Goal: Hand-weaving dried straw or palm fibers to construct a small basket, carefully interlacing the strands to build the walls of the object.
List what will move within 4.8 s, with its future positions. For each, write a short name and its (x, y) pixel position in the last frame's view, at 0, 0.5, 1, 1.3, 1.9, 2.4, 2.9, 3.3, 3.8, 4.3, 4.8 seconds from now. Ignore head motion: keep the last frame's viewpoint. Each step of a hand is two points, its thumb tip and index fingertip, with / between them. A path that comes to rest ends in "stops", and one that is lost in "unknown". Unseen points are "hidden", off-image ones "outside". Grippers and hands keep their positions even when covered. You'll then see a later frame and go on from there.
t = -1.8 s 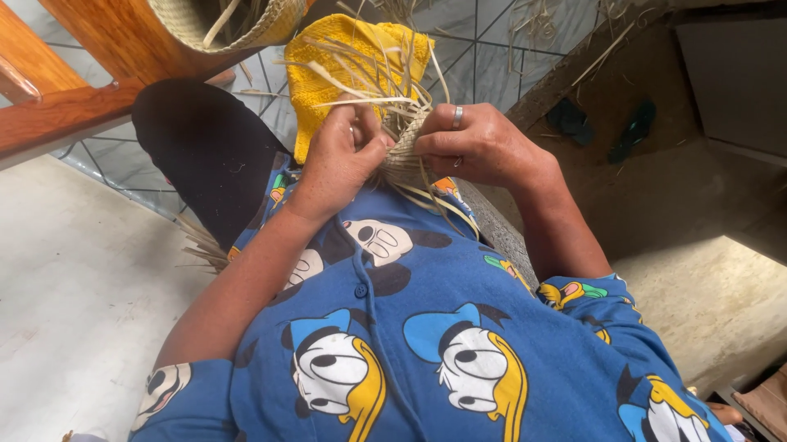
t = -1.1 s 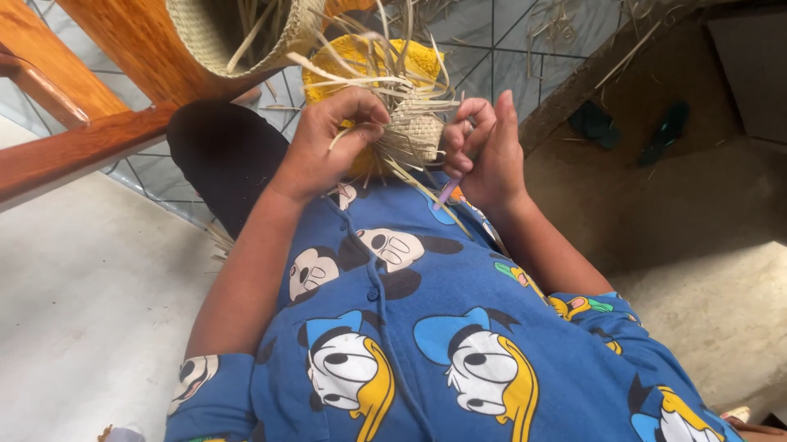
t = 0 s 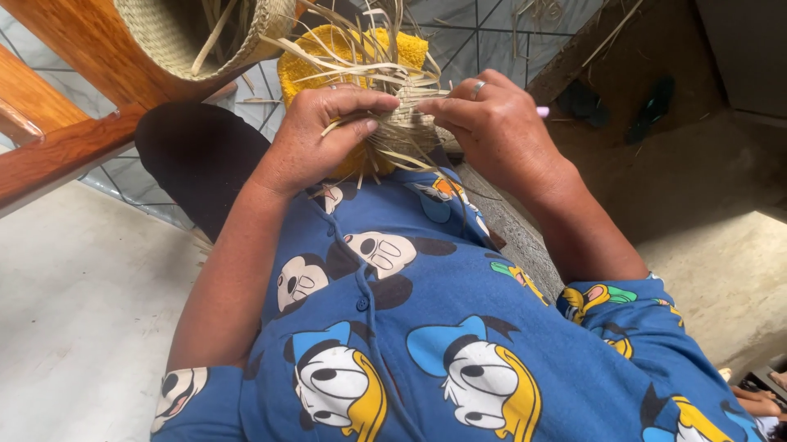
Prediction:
small unfinished straw basket: (408, 120) (403, 120) (403, 121) (412, 118) (408, 119) (398, 121) (398, 123) (399, 124) (399, 122) (399, 128) (388, 123)
purple-handled tool: (540, 112) (459, 131) hidden hidden hidden hidden hidden hidden hidden hidden hidden
left hand: (374, 125)/(396, 104) (389, 109)/(385, 113) (389, 107)/(382, 115) (385, 110)/(392, 115) (366, 129)/(384, 112) (375, 115)/(373, 101) (379, 116)/(375, 111) (386, 130)/(369, 122) (387, 133)/(371, 109) (388, 136)/(381, 118) (361, 122)/(360, 100)
right hand: (438, 114)/(422, 106) (445, 111)/(435, 102) (422, 117)/(417, 115) (432, 113)/(425, 116) (448, 107)/(430, 118) (421, 120)/(412, 116) (416, 125)/(415, 118) (410, 133)/(418, 141) (419, 139)/(420, 141) (423, 143)/(421, 149) (410, 132)/(395, 130)

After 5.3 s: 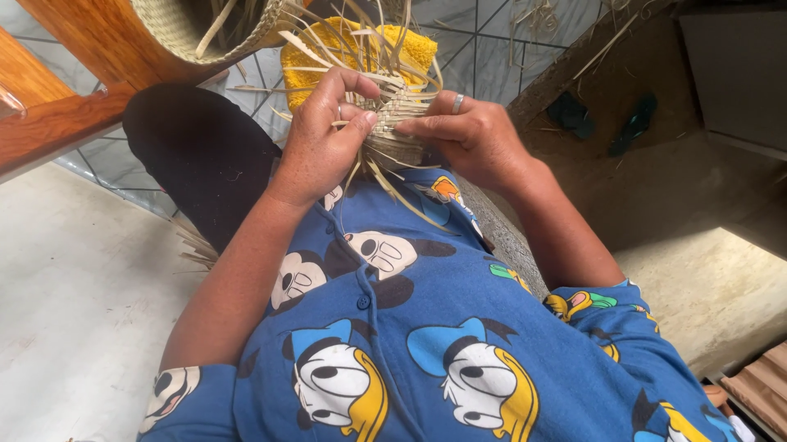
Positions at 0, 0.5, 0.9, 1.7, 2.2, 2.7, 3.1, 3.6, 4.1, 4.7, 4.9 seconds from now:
small unfinished straw basket: (395, 124) (397, 128) (393, 128) (390, 127) (392, 131) (399, 125) (406, 123) (407, 117) (403, 108) (404, 123) (406, 123)
left hand: (369, 117)/(371, 98) (372, 122)/(385, 105) (372, 122)/(383, 108) (363, 121)/(386, 99) (368, 121)/(389, 93) (368, 126)/(373, 111) (392, 136)/(394, 113) (354, 123)/(382, 113) (419, 179)/(429, 171) (392, 128)/(385, 120) (399, 132)/(393, 114)
right hand: (426, 128)/(404, 128) (435, 135)/(400, 134) (412, 135)/(395, 135) (412, 128)/(388, 129) (406, 139)/(401, 139) (422, 127)/(418, 126) (417, 124)/(415, 120) (426, 117)/(422, 113) (425, 113)/(423, 102) (423, 129)/(419, 119) (423, 133)/(420, 124)

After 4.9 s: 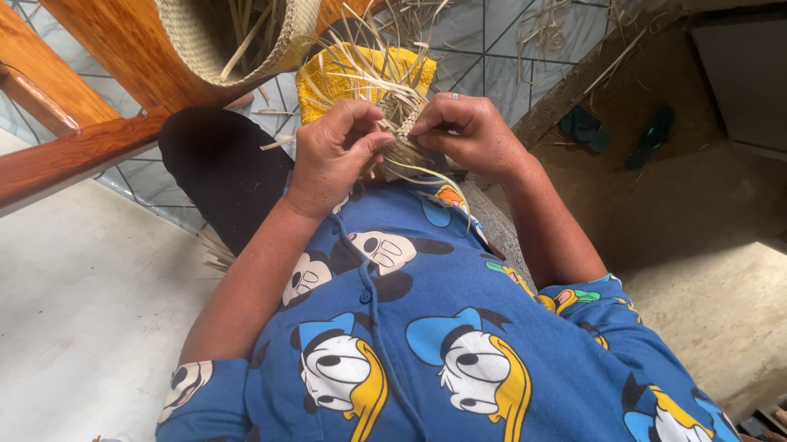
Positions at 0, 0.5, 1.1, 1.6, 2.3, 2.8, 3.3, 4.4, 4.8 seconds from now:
small unfinished straw basket: (401, 128) (401, 126) (407, 126) (410, 123) (406, 124) (418, 123) (431, 122) (430, 129) (424, 133)
left hand: (394, 135)/(387, 118) (365, 100)/(365, 84) (400, 112)/(400, 111) (398, 104)/(399, 104) (396, 106)/(404, 110) (390, 141)/(414, 116) (406, 143)/(410, 136) (408, 142)/(416, 134) (409, 139)/(421, 121)
right hand: (419, 137)/(415, 129) (429, 131)/(404, 126) (451, 138)/(406, 121) (451, 138)/(421, 121) (463, 146)/(426, 122) (472, 137)/(438, 111) (542, 112)/(539, 97) (427, 149)/(449, 128) (432, 132)/(424, 139)

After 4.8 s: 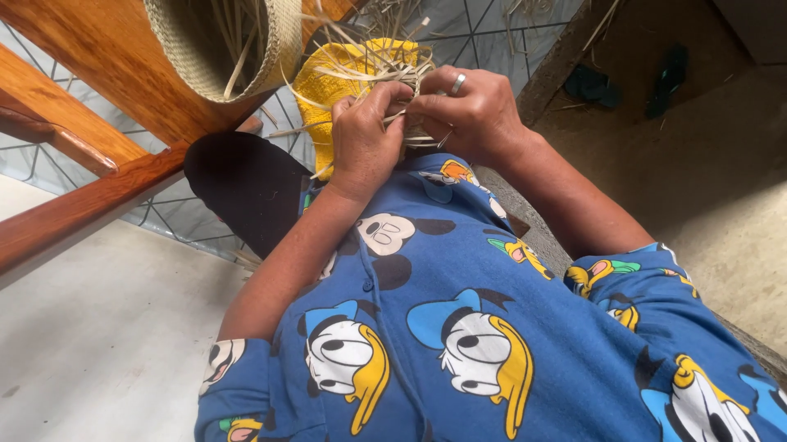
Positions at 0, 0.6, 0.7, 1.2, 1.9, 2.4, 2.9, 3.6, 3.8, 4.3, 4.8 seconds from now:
small unfinished straw basket: (412, 108) (419, 108) (420, 107) (423, 109) (425, 106) (436, 111) (421, 98) (422, 96) (426, 100) (430, 95) (426, 101)
left hand: (401, 118)/(407, 98) (413, 114)/(411, 105) (413, 112)/(410, 109) (411, 102)/(416, 93) (414, 114)/(418, 104) (418, 113)/(413, 117) (412, 114)/(410, 113) (414, 114)/(409, 115) (410, 114)/(412, 109) (421, 124)/(410, 127) (410, 126)/(408, 121)
right hand: (418, 104)/(412, 111) (424, 104)/(427, 101) (419, 106)/(424, 104) (421, 120)/(420, 115) (419, 94)/(431, 97) (432, 107)/(433, 95) (434, 93)/(440, 97) (435, 97)/(444, 106) (439, 97)/(441, 94) (432, 105)/(436, 90) (435, 109)/(443, 109)

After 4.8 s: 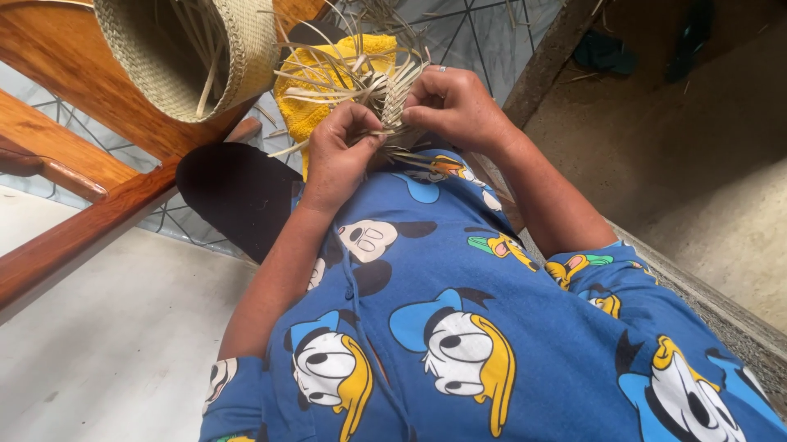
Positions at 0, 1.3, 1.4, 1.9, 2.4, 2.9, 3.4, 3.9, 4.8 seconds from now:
small unfinished straw basket: (395, 108) (404, 111) (403, 110) (394, 102) (390, 111) (396, 120) (394, 112) (386, 107) (321, 140)
left hand: (380, 135)/(376, 131) (375, 131)/(380, 125) (375, 130)/(379, 125) (391, 137)/(393, 115) (379, 132)/(372, 109) (375, 132)/(370, 123) (369, 130)/(366, 104) (363, 132)/(343, 89) (313, 170)/(304, 145)
right hand: (406, 115)/(414, 114) (431, 97)/(432, 96) (438, 92)/(441, 92) (390, 129)/(397, 114) (393, 123)/(398, 117) (429, 101)/(436, 104) (415, 100)/(412, 97) (401, 104)/(406, 104) (336, 149)/(334, 149)

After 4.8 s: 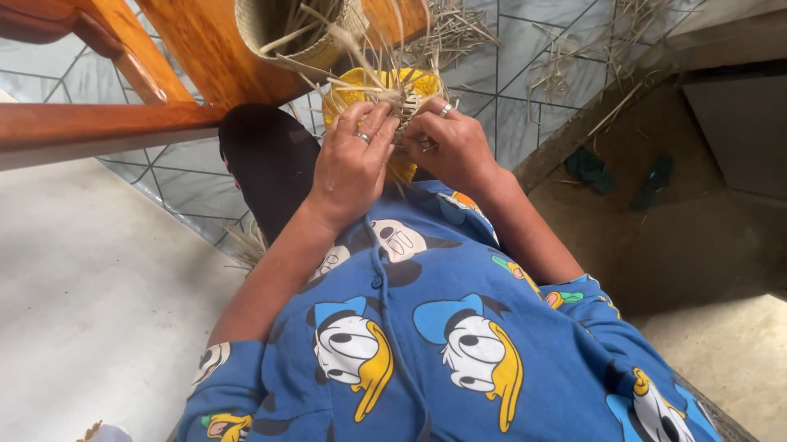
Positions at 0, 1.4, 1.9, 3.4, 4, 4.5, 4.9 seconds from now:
small unfinished straw basket: (406, 120) (384, 113) (387, 115) hidden outside stops
purple-handled tool: hidden hidden hidden hidden outside (524, 1) outside
bundle of dried straw strips: (246, 246) (246, 246) (246, 246) (246, 246) (246, 246) (295, 340) (299, 315)
left hand: (392, 141)/(397, 117) outside outside (244, 328)/(232, 299) (334, 343)/(324, 334) (351, 289)/(319, 318) (348, 282)/(310, 297)
right hand: (408, 137)/(409, 134) (401, 145)/(405, 110) (402, 142)/(404, 108) outside outside outside outside

